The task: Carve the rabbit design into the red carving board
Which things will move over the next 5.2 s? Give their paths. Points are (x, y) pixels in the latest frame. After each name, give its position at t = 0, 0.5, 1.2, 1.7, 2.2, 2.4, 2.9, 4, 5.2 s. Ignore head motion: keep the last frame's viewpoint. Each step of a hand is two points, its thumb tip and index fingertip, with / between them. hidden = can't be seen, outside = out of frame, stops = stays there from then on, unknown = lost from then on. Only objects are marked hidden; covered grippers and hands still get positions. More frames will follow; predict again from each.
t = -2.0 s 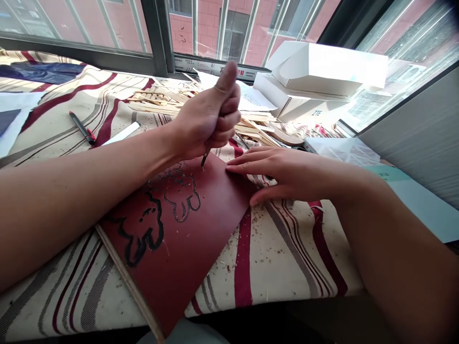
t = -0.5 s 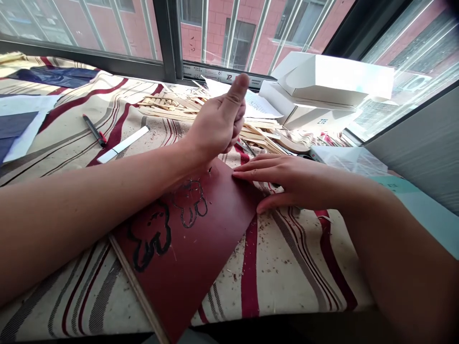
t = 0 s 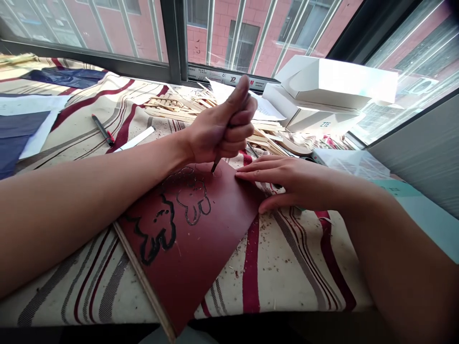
dark carving knife: (217, 162) (215, 166) (213, 171) (217, 162) (218, 162) (217, 163) (208, 141) (219, 165) (214, 169)
left hand: (257, 78)/(238, 125) (274, 66)/(242, 131) (258, 61)/(234, 125) (250, 78)/(237, 124) (256, 71)/(236, 126) (255, 72)/(235, 125) (194, 29)/(199, 93) (257, 86)/(248, 129) (239, 67)/(229, 119)

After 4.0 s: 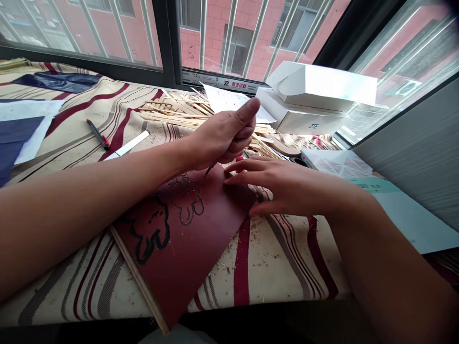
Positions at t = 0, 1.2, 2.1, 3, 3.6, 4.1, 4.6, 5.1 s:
left hand: (245, 93)/(237, 133) (227, 76)/(219, 124) (232, 83)/(225, 129) (232, 86)/(225, 130) (213, 82)/(213, 125) (225, 77)/(220, 127) (229, 82)/(219, 126) (228, 85)/(221, 129)

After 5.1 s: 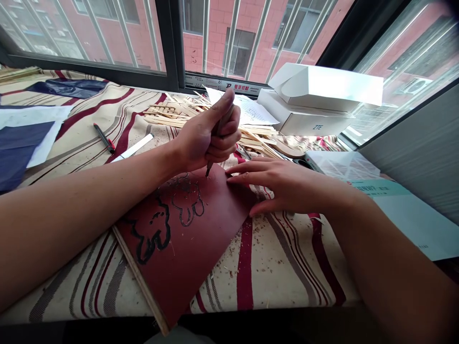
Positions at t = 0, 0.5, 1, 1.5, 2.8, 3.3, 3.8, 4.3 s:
dark carving knife: (210, 165) (211, 167) (213, 169) (213, 167) (212, 181) (205, 157) (206, 165) (206, 167)
left hand: (231, 89)/(224, 133) (237, 92)/(229, 134) (254, 104)/(241, 143) (245, 97)/(235, 134) (245, 110)/(227, 147) (220, 51)/(213, 111) (229, 93)/(221, 135) (240, 97)/(226, 139)

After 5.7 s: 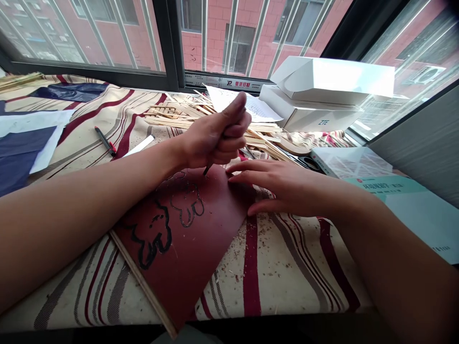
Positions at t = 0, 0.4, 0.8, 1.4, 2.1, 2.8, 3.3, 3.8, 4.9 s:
dark carving knife: (209, 166) (205, 172) (208, 169) (207, 169) (207, 167) (206, 168) (204, 172) (206, 168) (198, 168)
left hand: (252, 96)/(233, 138) (226, 84)/(218, 129) (227, 85)/(221, 127) (226, 81)/(216, 130) (226, 86)/(217, 131) (230, 80)/(221, 131) (230, 79)/(220, 129) (226, 89)/(218, 133) (241, 66)/(221, 139)

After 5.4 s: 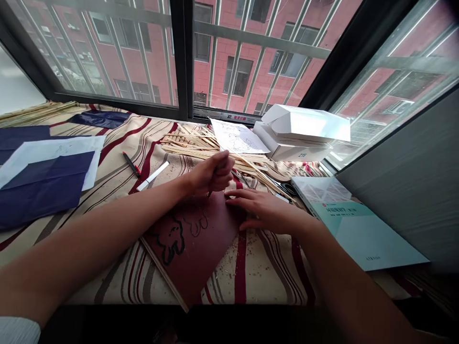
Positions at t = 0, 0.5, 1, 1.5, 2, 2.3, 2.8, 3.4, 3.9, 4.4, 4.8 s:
left hand: (239, 142)/(219, 175) (230, 132)/(220, 166) (232, 141)/(220, 170) (232, 141)/(221, 171) (235, 140)/(222, 170) (231, 136)/(220, 169) (223, 132)/(216, 165) (232, 134)/(220, 167) (238, 139)/(222, 169) (233, 137)/(223, 172) (226, 132)/(217, 168)
right hand: (237, 228)/(225, 204) (236, 229)/(225, 204) (238, 229)/(224, 204) (237, 231)/(226, 205) (242, 227)/(226, 206) (238, 193)/(230, 190) (243, 222)/(220, 197) stops

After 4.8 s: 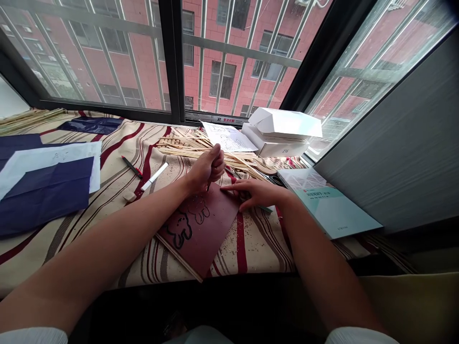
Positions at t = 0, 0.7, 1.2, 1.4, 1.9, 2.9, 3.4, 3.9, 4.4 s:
left hand: (221, 134)/(215, 164) (229, 137)/(220, 161) (233, 138)/(219, 168) (227, 134)/(217, 163) (227, 136)/(217, 165) (220, 134)/(215, 162) (211, 136)/(211, 160) (229, 140)/(216, 170) (215, 129)/(209, 159)

